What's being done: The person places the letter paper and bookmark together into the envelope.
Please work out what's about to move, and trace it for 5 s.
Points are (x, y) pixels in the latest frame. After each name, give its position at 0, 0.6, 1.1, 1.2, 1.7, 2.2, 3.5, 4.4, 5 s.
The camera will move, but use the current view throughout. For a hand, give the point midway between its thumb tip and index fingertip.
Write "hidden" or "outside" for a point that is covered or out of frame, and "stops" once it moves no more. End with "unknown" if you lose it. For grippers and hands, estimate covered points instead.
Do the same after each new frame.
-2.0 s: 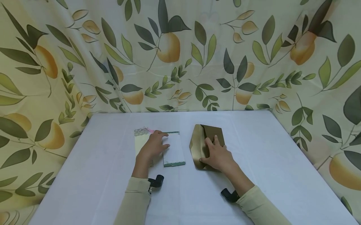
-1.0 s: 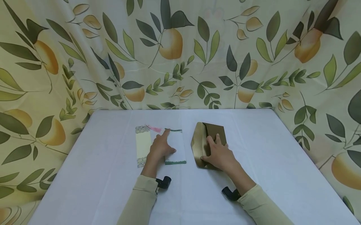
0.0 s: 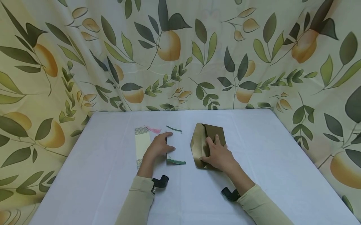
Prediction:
white letter paper with green borders: (175, 145) (176, 143) (183, 141) (185, 142) (187, 142) (188, 140) (192, 143) (194, 143) (196, 145)
left hand: (180, 141) (181, 137) (188, 136) (189, 136) (191, 137) (191, 138) (193, 139) (198, 142) (199, 143)
right hand: (210, 149) (210, 150) (210, 150) (210, 150) (209, 150) (207, 152) (204, 156) stops

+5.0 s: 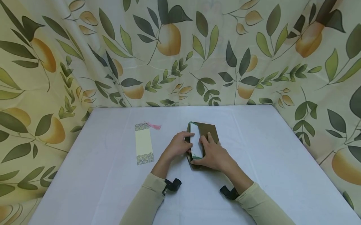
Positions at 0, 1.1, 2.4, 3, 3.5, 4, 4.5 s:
left hand: (200, 140) (205, 141) (199, 137) (184, 131) (171, 127) (162, 128) (160, 128)

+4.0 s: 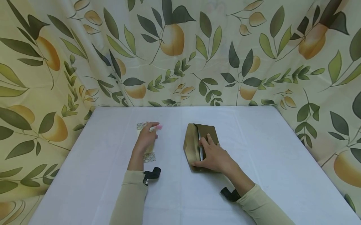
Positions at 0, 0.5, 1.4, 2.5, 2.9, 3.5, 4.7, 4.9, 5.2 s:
cream bookmark with pink tassel: (146, 142) (146, 142) (145, 142) (147, 141) (148, 141) (155, 139) (166, 134) (169, 133) (172, 134)
left hand: (164, 127) (162, 128) (143, 131) (154, 135) (157, 137) (163, 135) (172, 130) (174, 130) (178, 131)

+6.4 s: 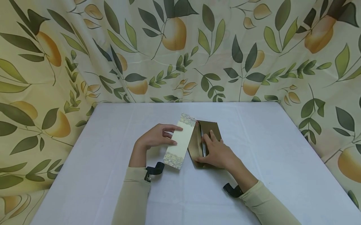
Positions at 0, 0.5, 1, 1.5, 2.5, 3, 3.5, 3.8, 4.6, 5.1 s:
cream bookmark with pink tassel: (180, 141) (181, 140) (187, 141) (187, 142) (194, 144) (196, 141) (198, 142) (199, 143) (200, 145) (201, 146)
left hand: (187, 137) (187, 136) (191, 137) (192, 138) (197, 138) (200, 139) (202, 140) (204, 140) (208, 141) (208, 140)

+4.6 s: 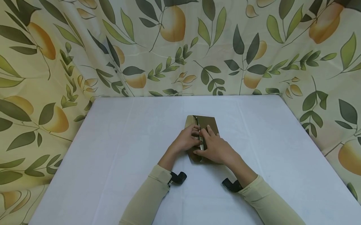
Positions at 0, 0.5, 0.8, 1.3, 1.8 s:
left hand: (208, 136) (208, 135) (200, 130) (187, 128) (194, 132)

